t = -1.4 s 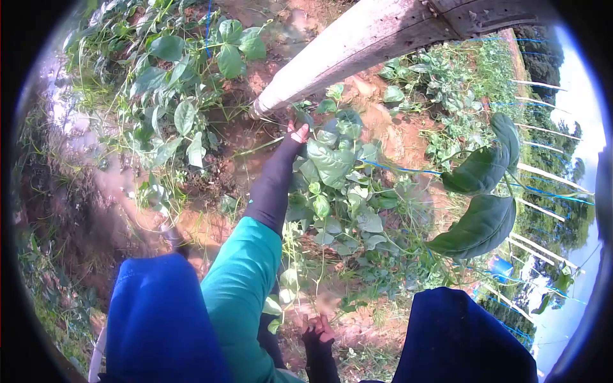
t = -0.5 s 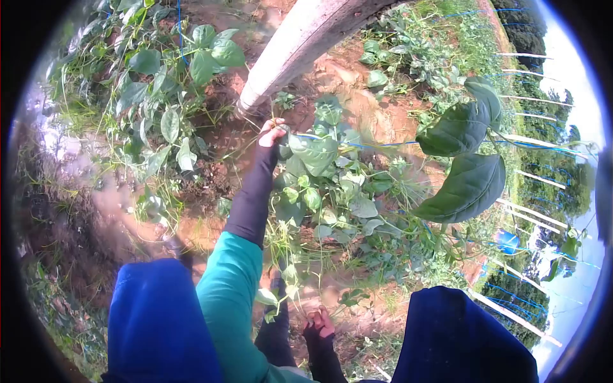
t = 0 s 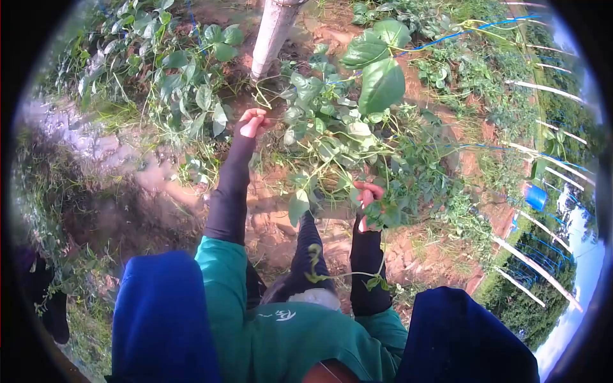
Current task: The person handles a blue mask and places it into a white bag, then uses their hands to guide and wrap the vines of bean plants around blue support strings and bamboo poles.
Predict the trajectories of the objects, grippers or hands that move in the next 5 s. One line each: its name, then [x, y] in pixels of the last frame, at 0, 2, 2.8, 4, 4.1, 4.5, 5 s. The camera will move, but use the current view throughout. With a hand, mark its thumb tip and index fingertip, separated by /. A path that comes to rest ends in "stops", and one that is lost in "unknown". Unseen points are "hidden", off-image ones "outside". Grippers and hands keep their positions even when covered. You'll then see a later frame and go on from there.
leafy green bean vine: [306, 110] [400, 154] [438, 209] [340, 144] [343, 143] [321, 123] [354, 113]
left hand: [261, 117]/[263, 112] [516, 123]/[510, 113] unknown
right hand: [367, 192]/[367, 186] [414, 93]/[414, 69] [531, 107]/[513, 100] [338, 166]/[332, 160] [349, 169]/[348, 163] [333, 149]/[341, 143] [314, 118]/[312, 107]

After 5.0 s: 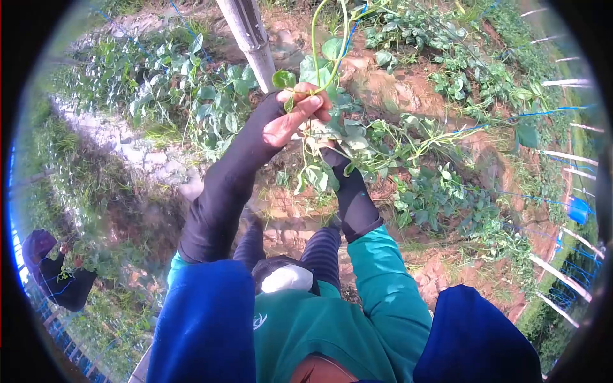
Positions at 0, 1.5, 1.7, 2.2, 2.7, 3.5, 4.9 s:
leafy green bean vine: [319, 120] [321, 111] [325, 109] [320, 104] [331, 97] [325, 112] [332, 116]
left hand: [320, 102]/[326, 110] [336, 53]/[325, 46] [298, 35]/[307, 40] [283, 59]/[295, 54] [341, 62]/[343, 40] [347, 55]/[354, 58] outside
right hand: [309, 132]/[309, 124] [324, 90]/[328, 83] [328, 96]/[333, 88] [337, 70]/[344, 54] [327, 85]/[344, 63] [328, 86]/[331, 73] outside

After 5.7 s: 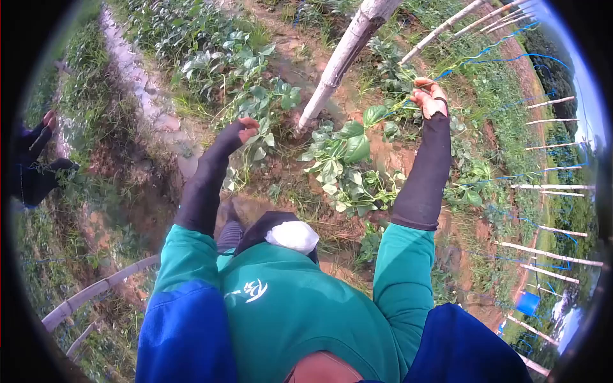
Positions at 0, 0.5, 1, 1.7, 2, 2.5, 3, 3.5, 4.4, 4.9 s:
leafy green bean vine: [356, 144] [349, 140] [326, 127] stops
leafy green bean vine: [263, 110] [263, 110] [232, 125] [220, 125] [210, 112] [220, 105] [215, 95] [211, 99] [251, 99] [239, 76]
left hand: [255, 131]/[257, 126] [188, 217]/[189, 215] [221, 172]/[216, 163] [211, 149]/[217, 150] [155, 148]/[157, 145] [198, 149]/[217, 160] [186, 126]/[194, 125] [172, 145]/[178, 142] [243, 74]/[254, 76] [170, 104]/[174, 100]
right hand: [416, 91]/[417, 79] [452, 91]/[451, 89] [480, 125]/[493, 121] [231, 189]/[229, 181] [233, 168]/[231, 164] [230, 128]/[231, 126] [249, 108]/[246, 101] [241, 114]/[243, 110] [270, 139]/[270, 133] [279, 108]/[278, 108]

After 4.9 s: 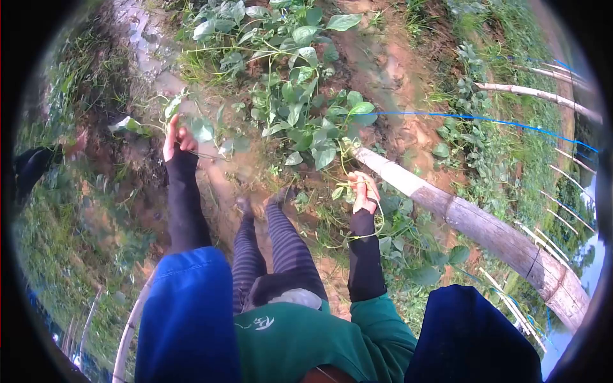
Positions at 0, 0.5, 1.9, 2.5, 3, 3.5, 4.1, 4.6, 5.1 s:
leafy green bean vine: [321, 139] [255, 124] [320, 141] [331, 158] [351, 166] [339, 125] [356, 98] [366, 96] [349, 138]
left hand: [169, 129]/[176, 117] [240, 180]/[245, 169] [347, 209]/[349, 196] [382, 286]/[391, 276] [363, 157]/[366, 151] [161, 66]/[175, 67] [336, 47]/[338, 52] [372, 127]/[376, 117] [364, 157]/[380, 152]
right hand: [360, 179]/[357, 173] [276, 155]/[265, 142] [339, 203]/[328, 193] [346, 222]/[340, 213] [361, 215]/[353, 207] [391, 185]/[385, 177] [367, 83]/[357, 90] [406, 140]/[396, 134] [386, 148]/[392, 122]

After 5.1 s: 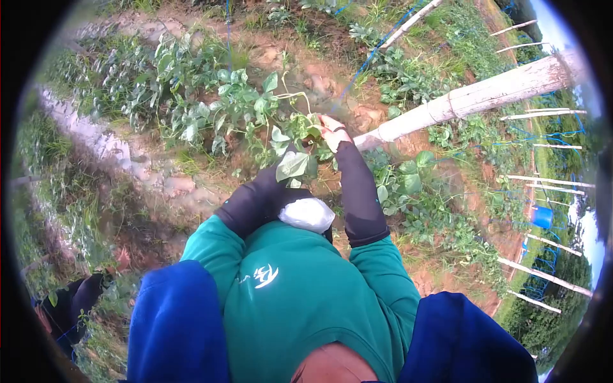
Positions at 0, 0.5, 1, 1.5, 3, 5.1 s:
leafy green bean vine: [297, 134] [308, 126] [323, 134] [315, 121] [343, 98] hidden
left hand: [307, 136]/[312, 130] [337, 119]/[344, 99] [377, 94]/[375, 87] [320, 42]/[325, 40] [380, 73]/[380, 63] unknown
right hand: [315, 127]/[311, 116] [329, 120]/[328, 112] [346, 89]/[353, 82] [370, 70]/[363, 66] [378, 70]/[382, 56] unknown

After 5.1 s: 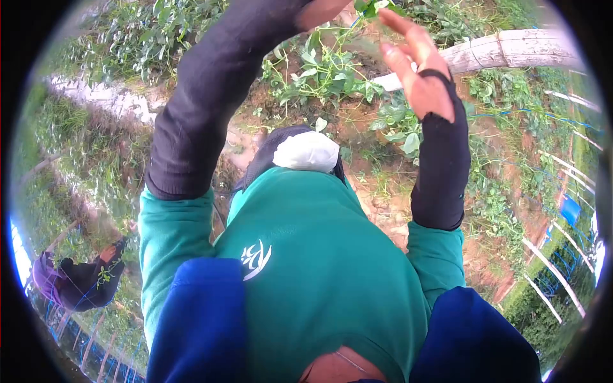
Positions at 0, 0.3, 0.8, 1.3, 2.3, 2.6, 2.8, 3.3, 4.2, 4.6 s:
white plastic bag: [306, 152] [305, 151] [306, 162] [312, 161] [256, 132] [258, 132] [267, 153] [291, 190] [298, 171] [303, 171]

